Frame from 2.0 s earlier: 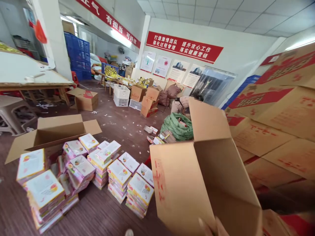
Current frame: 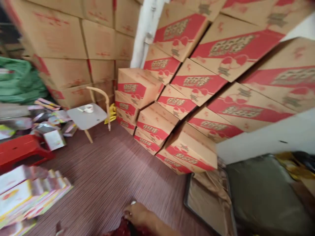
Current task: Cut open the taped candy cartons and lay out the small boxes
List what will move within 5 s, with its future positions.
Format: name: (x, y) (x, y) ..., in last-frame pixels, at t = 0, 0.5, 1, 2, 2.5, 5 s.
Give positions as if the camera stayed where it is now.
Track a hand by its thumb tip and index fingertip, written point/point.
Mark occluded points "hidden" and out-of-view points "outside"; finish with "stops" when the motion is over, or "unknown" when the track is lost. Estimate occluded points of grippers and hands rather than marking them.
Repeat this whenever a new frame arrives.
taped brown and red candy carton: (138, 85) (138, 85) (138, 85) (140, 79) (137, 76) (139, 70)
pale green utility knife: hidden (163, 156) (153, 125) (162, 90) (160, 83) (153, 78)

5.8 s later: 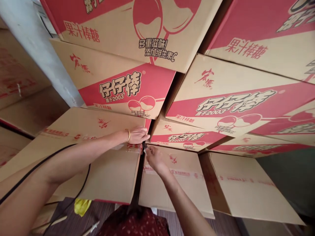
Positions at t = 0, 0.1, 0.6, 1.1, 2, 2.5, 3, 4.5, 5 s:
pale green utility knife: (145, 147) (144, 148) (140, 156) (146, 155) (143, 164) (105, 143) outside (25, 138) (26, 138)
left hand: (150, 136)/(141, 140) (150, 136)/(141, 140) (150, 137)/(141, 141) (150, 134)/(141, 138) (150, 136)/(145, 138) (101, 138)/(106, 141) outside (22, 137)/(26, 142) (21, 137)/(25, 142)
right hand: (147, 148)/(146, 154) (145, 146)/(144, 151) (141, 157)/(143, 163) (151, 155)/(150, 161) (143, 160)/(147, 168) (102, 137)/(109, 137) (29, 134)/(35, 132) (43, 133)/(42, 133) (44, 125)/(44, 126)

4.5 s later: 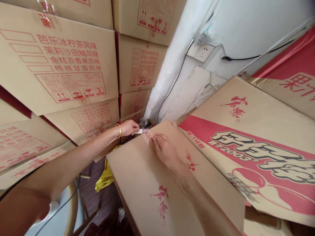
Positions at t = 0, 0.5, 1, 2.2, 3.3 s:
left hand: (139, 130)/(137, 134) (139, 129)/(136, 133) (142, 130)/(139, 133) (139, 120)/(138, 122) (133, 145)/(132, 140)
right hand: (157, 142)/(152, 138) (155, 129)/(153, 129) stops

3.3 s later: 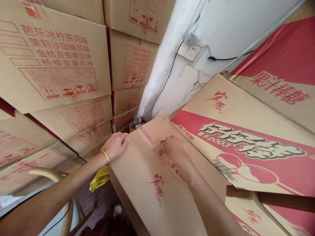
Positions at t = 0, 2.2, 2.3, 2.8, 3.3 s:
taped brown and red candy carton: (170, 174) hidden hidden (158, 168) (160, 168)
pale green utility knife: hidden (189, 183) (198, 190) (232, 230) outside

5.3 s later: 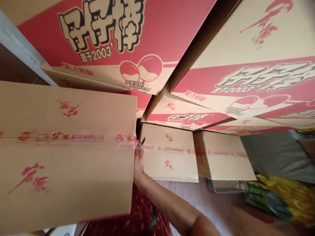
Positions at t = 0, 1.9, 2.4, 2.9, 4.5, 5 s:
pale green utility knife: hidden hidden (278, 184) (287, 196) hidden hidden

